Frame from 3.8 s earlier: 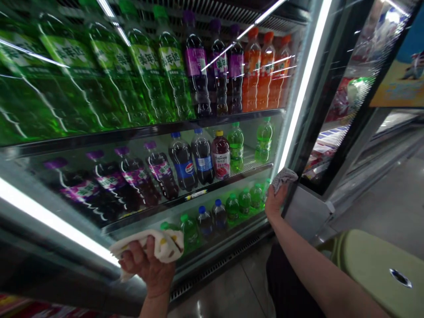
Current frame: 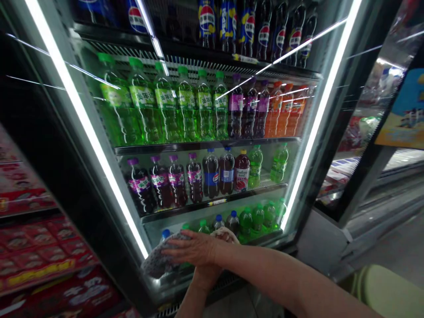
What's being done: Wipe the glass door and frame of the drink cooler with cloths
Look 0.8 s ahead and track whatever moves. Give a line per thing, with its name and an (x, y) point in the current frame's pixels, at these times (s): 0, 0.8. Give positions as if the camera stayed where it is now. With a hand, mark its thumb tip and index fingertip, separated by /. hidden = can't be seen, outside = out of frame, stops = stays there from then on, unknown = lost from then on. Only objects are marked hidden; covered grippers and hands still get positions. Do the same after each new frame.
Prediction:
white cloth with yellow pattern: (225, 235) (219, 242)
gray fuzzy cloth: (164, 254) (258, 118)
right hand: (187, 255)/(170, 260) (252, 145)/(258, 124)

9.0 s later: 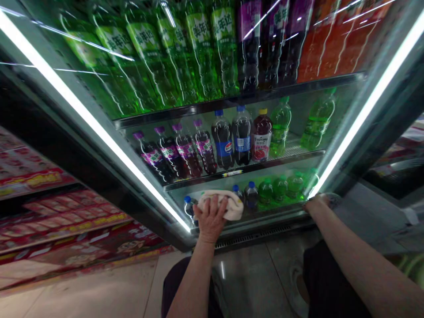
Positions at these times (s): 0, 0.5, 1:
white cloth with yellow pattern: (222, 204) (148, 220) (150, 220)
gray fuzzy cloth: hidden (344, 181) (299, 172)
left hand: (224, 211)/(224, 200) (166, 210)/(157, 208) (168, 212)/(162, 211)

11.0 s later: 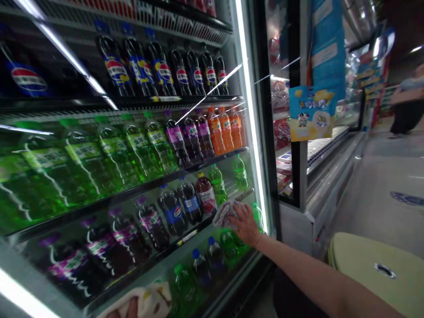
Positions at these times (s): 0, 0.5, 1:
gray fuzzy cloth: (227, 213) (229, 197) (231, 180)

